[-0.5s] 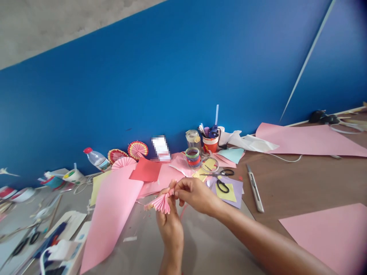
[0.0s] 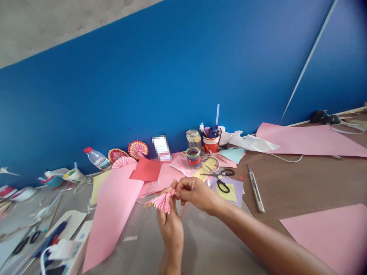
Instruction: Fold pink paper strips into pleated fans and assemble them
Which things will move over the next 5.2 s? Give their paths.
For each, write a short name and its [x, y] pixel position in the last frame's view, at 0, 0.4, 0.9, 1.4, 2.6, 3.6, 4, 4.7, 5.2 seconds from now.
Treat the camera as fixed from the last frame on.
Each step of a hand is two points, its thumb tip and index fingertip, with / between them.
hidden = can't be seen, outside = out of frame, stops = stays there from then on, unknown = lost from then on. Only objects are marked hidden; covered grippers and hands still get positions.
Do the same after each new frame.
small pink pleated paper fan: [162, 202] [159, 199] [161, 200] [169, 205] [161, 205] [163, 201] [161, 201] [163, 200] [164, 200]
left hand: [169, 197]/[171, 187] [166, 194]/[168, 185] [168, 196]/[169, 187] [178, 199]/[177, 189] [170, 198]/[172, 186] stops

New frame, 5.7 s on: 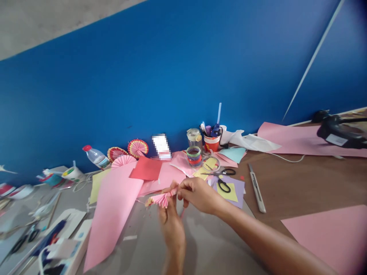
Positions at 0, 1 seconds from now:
left hand: [169, 195]/[172, 185] [176, 197]/[176, 191]

